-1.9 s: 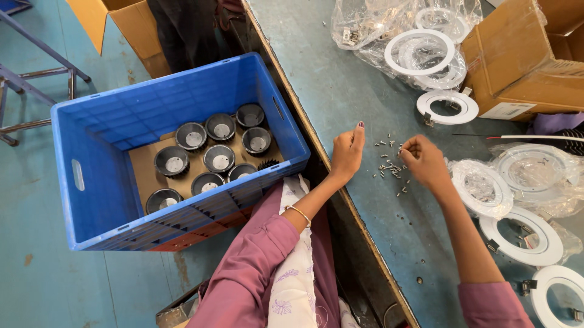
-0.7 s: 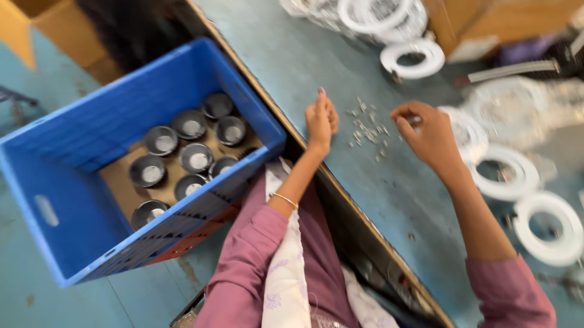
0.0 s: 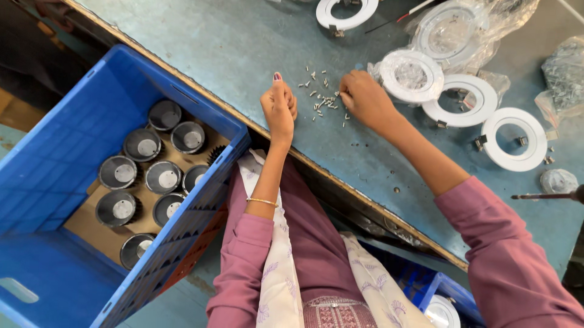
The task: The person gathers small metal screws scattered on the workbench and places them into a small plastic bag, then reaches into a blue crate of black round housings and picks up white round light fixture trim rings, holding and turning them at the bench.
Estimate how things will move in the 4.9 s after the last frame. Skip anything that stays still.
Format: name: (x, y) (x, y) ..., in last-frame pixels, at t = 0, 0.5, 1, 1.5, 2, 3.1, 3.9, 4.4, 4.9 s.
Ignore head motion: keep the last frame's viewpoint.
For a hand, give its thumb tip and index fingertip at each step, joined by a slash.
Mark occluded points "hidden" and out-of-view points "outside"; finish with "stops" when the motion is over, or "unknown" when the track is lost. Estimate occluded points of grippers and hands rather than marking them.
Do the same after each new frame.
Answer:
left hand: (274, 76)/(282, 103) (277, 77)/(284, 103) (280, 76)/(285, 103) (280, 76)/(287, 103) (279, 76)/(285, 102) (194, 45)/(210, 57) (168, 22)/(189, 48) (167, 19)/(188, 45) (166, 18)/(186, 43)
right hand: (343, 94)/(345, 91) (333, 107)/(333, 101) (342, 77)/(338, 80) (311, 86)/(310, 81) (332, 102)/(329, 97) (228, 38)/(223, 29) unknown

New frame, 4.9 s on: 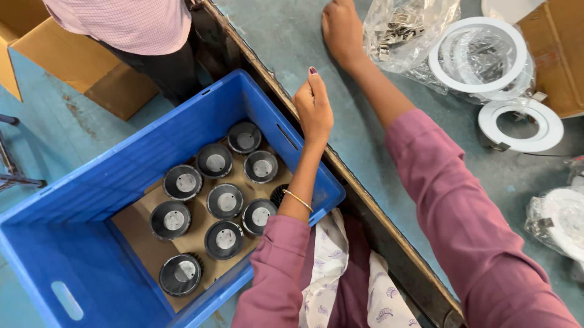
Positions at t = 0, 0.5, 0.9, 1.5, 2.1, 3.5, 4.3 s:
left hand: (315, 72)/(319, 97) (313, 66)/(316, 89) (309, 59)/(310, 86) (307, 56)/(306, 84) (307, 55)/(306, 85) (310, 36)/(306, 67) (312, 38)/(307, 71)
right hand: (321, 7)/(323, 10) (392, 120)/(387, 108) (470, 164)/(463, 154) (445, 167)/(446, 163) (453, 175)/(447, 169) (479, 228)/(476, 224) (478, 237)/(470, 231)

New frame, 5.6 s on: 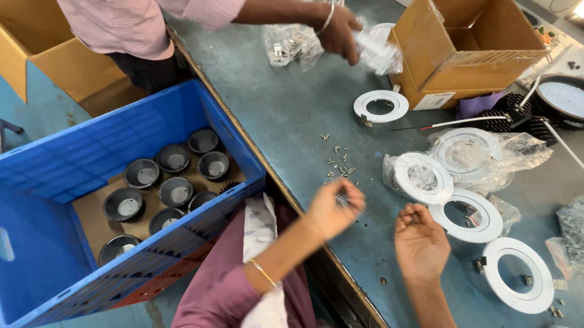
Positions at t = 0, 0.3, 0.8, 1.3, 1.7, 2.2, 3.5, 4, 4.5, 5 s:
handful of bluish metal screws: (342, 198) (383, 222) (379, 221) hidden hidden hidden (404, 232) (379, 226) (350, 218) (324, 208)
left hand: (344, 178)/(338, 187) (379, 202)/(396, 202) (376, 200)/(388, 200) (401, 201)/(423, 211) (414, 226)/(428, 201) (416, 235)/(442, 211) (392, 274)/(406, 273) (313, 308)/(313, 318) (336, 201)/(348, 202) (318, 188)/(325, 191)
right hand: (428, 216)/(418, 209) (445, 220)/(424, 210) (395, 225)/(392, 212) (413, 218)/(399, 202) (415, 218)/(398, 200) (415, 216)/(397, 200) (413, 210)/(407, 214) (403, 207)/(411, 231) (348, 189)/(345, 214) (352, 194)/(350, 191)

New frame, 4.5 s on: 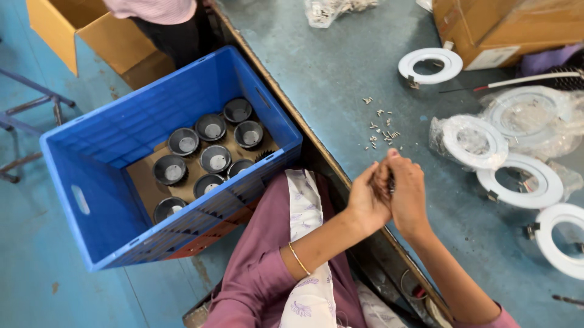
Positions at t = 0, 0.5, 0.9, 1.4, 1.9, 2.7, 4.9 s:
handful of bluish metal screws: (391, 184) (363, 174) (330, 161) (318, 157) (316, 151) hidden (358, 55)
left hand: (374, 167)/(388, 168) (356, 154)/(363, 158) (327, 140)/(325, 153) (314, 136)/(313, 149) (312, 132)/(312, 142) (382, 21)/(368, 39) (309, 132)/(318, 134)
right hand: (391, 154)/(386, 180) (396, 158)/(393, 156) (361, 149)/(396, 120) (357, 126)/(352, 107) (369, 133)/(369, 126) (370, 136)/(368, 129) unknown

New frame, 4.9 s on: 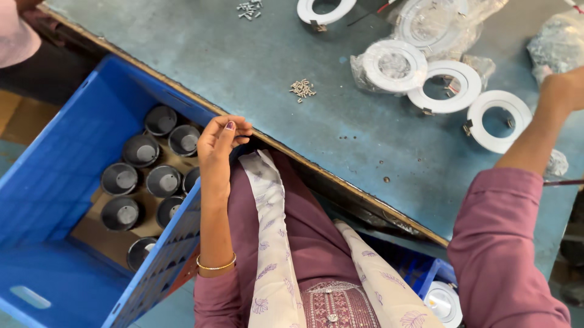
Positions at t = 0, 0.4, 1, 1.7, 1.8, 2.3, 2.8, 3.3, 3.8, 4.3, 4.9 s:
bunch of small silver screws: (302, 89) (302, 89) (302, 89) (302, 89) (302, 89) (302, 89) (302, 89) (305, 87) (291, 102) (296, 104) (302, 107)
small clear zip bag: hidden outside (237, 47) (218, 37) (221, 39) (227, 42) (227, 43) (223, 123) (288, 166) (267, 173) (245, 79)
left hand: (231, 122)/(242, 119) (284, 103)/(293, 96) (235, 46)/(242, 47) (223, 34)/(214, 33) (225, 38)/(217, 37) (231, 43)/(224, 43) (232, 44)/(225, 44) (216, 111)/(213, 114) (281, 155)/(278, 154) (260, 154)/(258, 156) (278, 75)/(273, 75)

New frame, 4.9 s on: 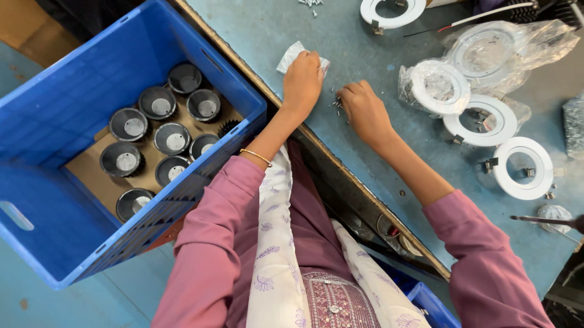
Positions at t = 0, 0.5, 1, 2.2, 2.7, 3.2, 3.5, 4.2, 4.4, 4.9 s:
small clear zip bag: (297, 59) (326, 70) (332, 56) (344, 51) (347, 53) (342, 46) (336, 39) (312, 24) (314, 30) (318, 32)
left hand: (320, 67)/(316, 65) (323, 63)/(321, 61) (332, 44)/(327, 47) unknown
right hand: (345, 103)/(339, 94) (337, 63)/(334, 61) (337, 45)/(328, 43) (358, 39)/(358, 38) (358, 41)/(359, 41) (357, 33)/(355, 31) (342, 44)/(342, 43) (334, 96)/(345, 60) (334, 106)/(344, 69) (326, 111)/(321, 84)

